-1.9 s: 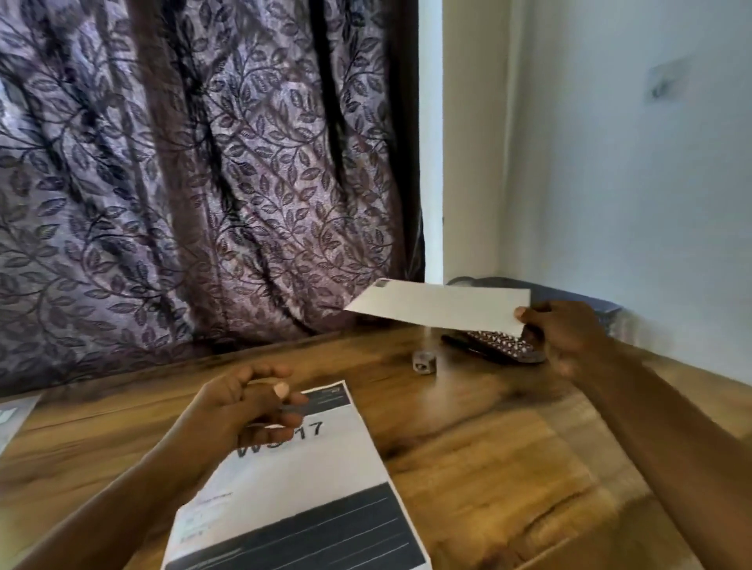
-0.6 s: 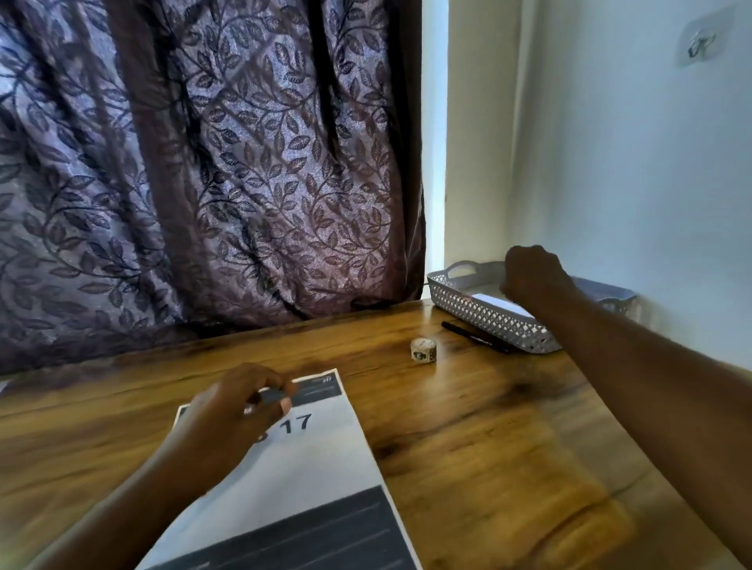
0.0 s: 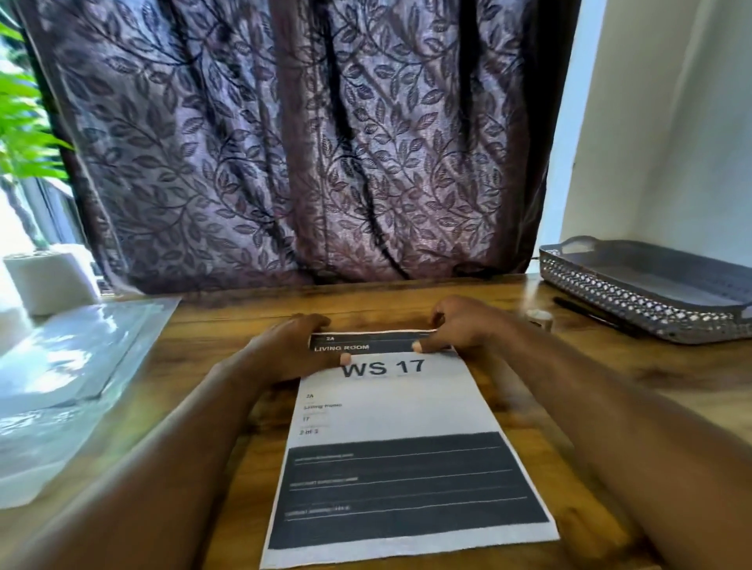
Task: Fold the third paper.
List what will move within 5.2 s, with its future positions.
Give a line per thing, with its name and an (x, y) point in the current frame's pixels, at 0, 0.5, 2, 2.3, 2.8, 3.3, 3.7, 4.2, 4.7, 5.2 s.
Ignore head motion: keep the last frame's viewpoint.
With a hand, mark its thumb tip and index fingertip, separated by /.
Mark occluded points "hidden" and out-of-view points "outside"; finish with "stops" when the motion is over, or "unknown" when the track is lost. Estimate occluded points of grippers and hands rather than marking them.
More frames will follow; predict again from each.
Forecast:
printed paper sheet: (394, 423) (381, 401) (360, 386) (360, 377) (387, 385) (351, 381) (354, 375) (364, 353) (360, 340) (354, 352)
left hand: (352, 360)/(327, 322) (318, 309)/(316, 301) (275, 300)/(298, 307) (305, 318)/(307, 308) (329, 311)/(332, 309) (304, 312)/(307, 312) (314, 307)/(316, 311) (285, 293)/(289, 295) (285, 307)/(297, 292) (300, 314)/(302, 297)
right hand: (412, 349)/(432, 330) (420, 318)/(422, 317) (431, 294)/(404, 301) (406, 312)/(403, 291) (336, 307)/(343, 315) (407, 312)/(399, 316) (406, 300)/(398, 305) (408, 314)/(401, 297) (420, 296)/(404, 286) (405, 316)/(402, 291)

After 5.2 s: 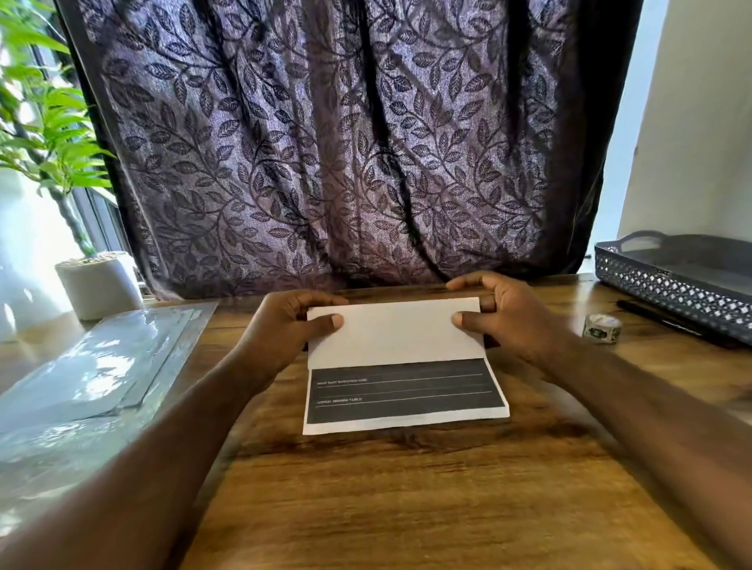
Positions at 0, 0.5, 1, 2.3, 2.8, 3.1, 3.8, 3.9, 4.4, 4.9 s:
printed paper sheet: (399, 362) (408, 366) (384, 366) (399, 284) (403, 257) (475, 282) (401, 266) (386, 269) (382, 285) (405, 344)
left hand: (340, 320)/(342, 302) (354, 306)/(359, 301) (368, 313)/(373, 307) (318, 288)/(338, 283) (349, 289)/(345, 264) (409, 308)/(406, 278) (344, 275)/(352, 264) (378, 286)/(382, 273) (309, 270)/(317, 268) (338, 341)/(329, 350)
right hand: (453, 322)/(450, 295) (404, 309)/(410, 322) (438, 312)/(432, 319) (455, 296)/(450, 287) (470, 261)/(444, 266) (403, 295)/(382, 301) (461, 276)/(449, 285) (443, 284)/(434, 288) (436, 298)/(427, 300) (464, 330)/(463, 325)

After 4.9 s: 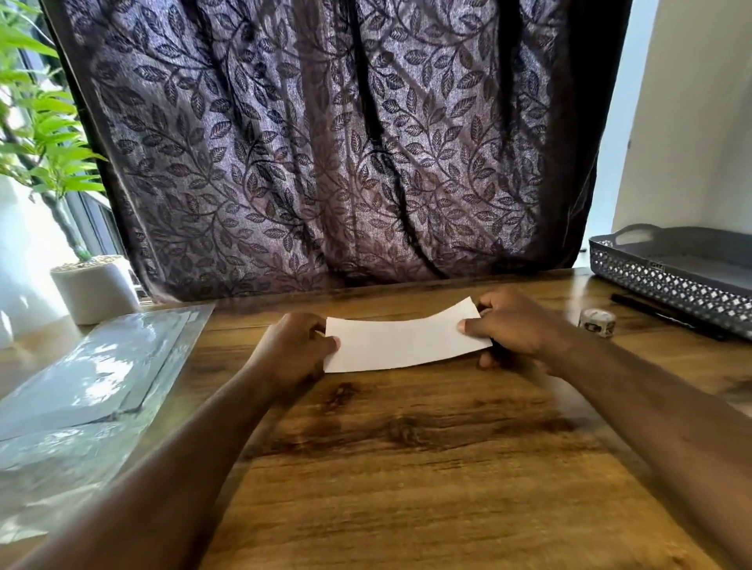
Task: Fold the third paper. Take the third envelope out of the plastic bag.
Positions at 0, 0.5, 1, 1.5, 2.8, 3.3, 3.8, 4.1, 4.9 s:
white envelope with yellow lining: hidden (89, 377) (89, 377) (89, 377) outside (74, 567) outside (249, 541) (181, 538)
clear plastic bag of envelopes: (88, 397) (88, 397) (88, 397) (91, 399) (111, 387) (129, 391) (135, 383) (73, 408) (73, 408)
left hand: (335, 342)/(327, 351) (336, 352)/(323, 336) outside outside outside (95, 507)/(44, 512) outside outside (15, 492)/(14, 492)
right hand: (461, 328)/(459, 323) (441, 333)/(451, 316) (147, 495)/(103, 468) outside outside unknown

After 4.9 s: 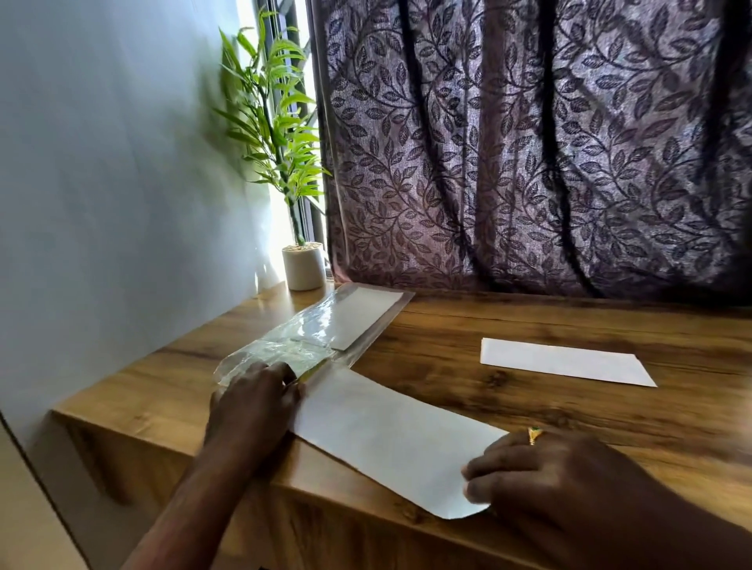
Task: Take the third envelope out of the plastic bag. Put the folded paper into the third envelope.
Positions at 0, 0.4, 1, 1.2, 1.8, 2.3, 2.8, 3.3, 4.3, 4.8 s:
printed paper sheet: (564, 361) (564, 361) (564, 361) (564, 361) (564, 361) (564, 361) (564, 361) (564, 361) (564, 361) (542, 361)
white envelope with yellow lining: (394, 435) (466, 403) (559, 425) (578, 441) (541, 419) (504, 380) (513, 361) (522, 322) (503, 313) (467, 313)
left hand: (301, 380)/(296, 380) (375, 286)/(376, 301) (524, 297)/(525, 314) (524, 308)/(542, 310) (559, 325)/(569, 337) (524, 329)/(531, 328) (529, 317)/(511, 303) (553, 392)/(562, 261) (519, 357)/(548, 264) (488, 359)/(490, 261)
right hand: (487, 496)/(467, 513) (519, 372)/(509, 343) (551, 341)/(553, 306) (549, 349)/(545, 324) (585, 324)/(604, 325) (612, 324)/(588, 333) (634, 329)/(578, 330) (665, 299)/(593, 298) (650, 267)/(578, 289) (583, 369)/(596, 348)

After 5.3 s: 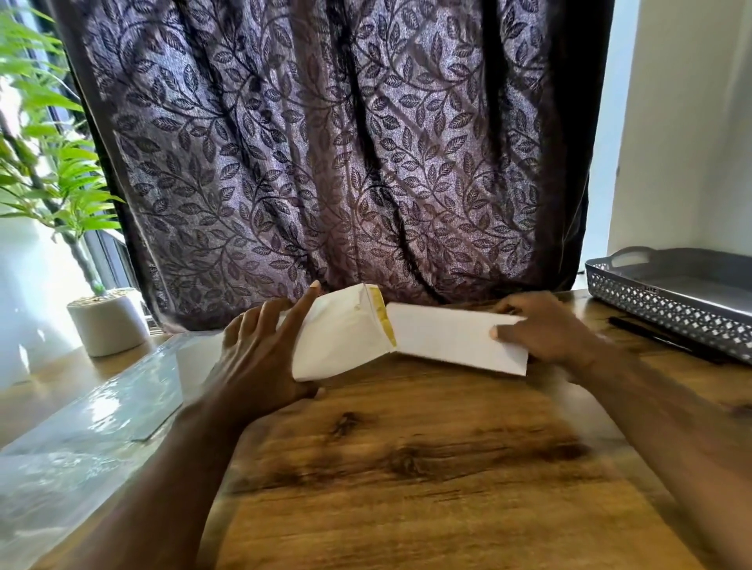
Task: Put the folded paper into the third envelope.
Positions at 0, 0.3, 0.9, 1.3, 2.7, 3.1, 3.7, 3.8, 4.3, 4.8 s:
printed paper sheet: (452, 336) (467, 285) (449, 318) (464, 350) hidden hidden hidden hidden hidden hidden
white envelope with yellow lining: (300, 347) (290, 340) (305, 342) (360, 361) (364, 345) (402, 380) (367, 474) (364, 479) (378, 481) (383, 473)
left hand: (330, 399)/(308, 287) (326, 394)/(292, 283) (334, 399)/(308, 287) (390, 410)/(377, 302) (401, 410)/(371, 286) (378, 362)/(375, 328) (373, 346)/(385, 347) (381, 336)/(388, 357) (395, 379)/(395, 357) (368, 362)/(385, 336)
right hand: (491, 331)/(489, 320) (510, 285)/(512, 269) (487, 306)/(486, 292) (434, 334)/(432, 324) (422, 357)/(425, 328) (477, 304)/(475, 282) (412, 359)/(409, 364) (408, 369)/(406, 372) (406, 347)/(414, 360) (428, 378)/(410, 368)

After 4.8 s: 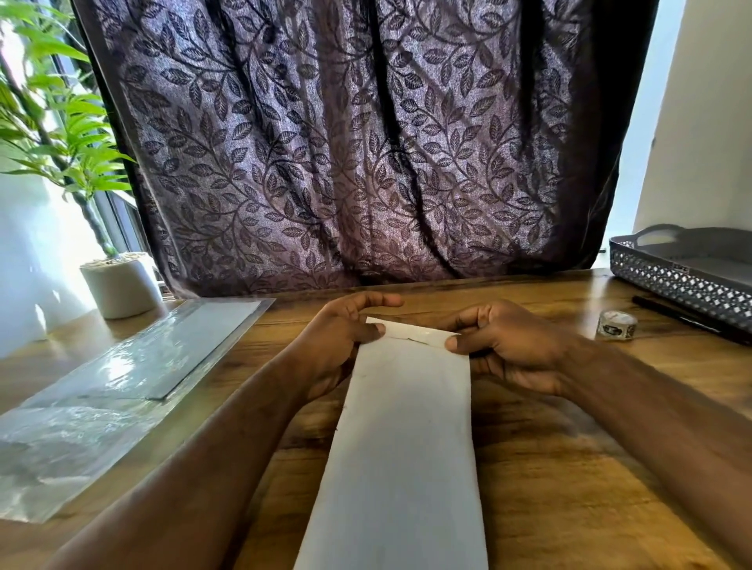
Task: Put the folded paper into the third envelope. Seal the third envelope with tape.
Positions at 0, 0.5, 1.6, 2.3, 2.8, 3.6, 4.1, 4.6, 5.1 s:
white envelope with yellow lining: (403, 441) (407, 432) (430, 390) (436, 409) stops
small tape roll: (616, 326) (616, 326) (616, 326) (615, 329) (535, 299) (463, 305) (460, 316) (463, 313) (466, 317)
left hand: (384, 332)/(402, 306) (379, 327)/(398, 308) (380, 320)/(381, 316) (412, 332)/(400, 305) (424, 319)/(432, 320) (453, 305)/(451, 282) (448, 305)/(446, 302) (432, 294)/(432, 297) (443, 304)/(444, 307)
right hand: (445, 351)/(427, 339) (451, 332)/(448, 326) (445, 359)/(445, 321) (600, 305)/(595, 297) (538, 318)/(543, 311) (459, 327)/(470, 315) (458, 337)/(466, 320) (462, 330)/(460, 317) (466, 334)/(466, 321)

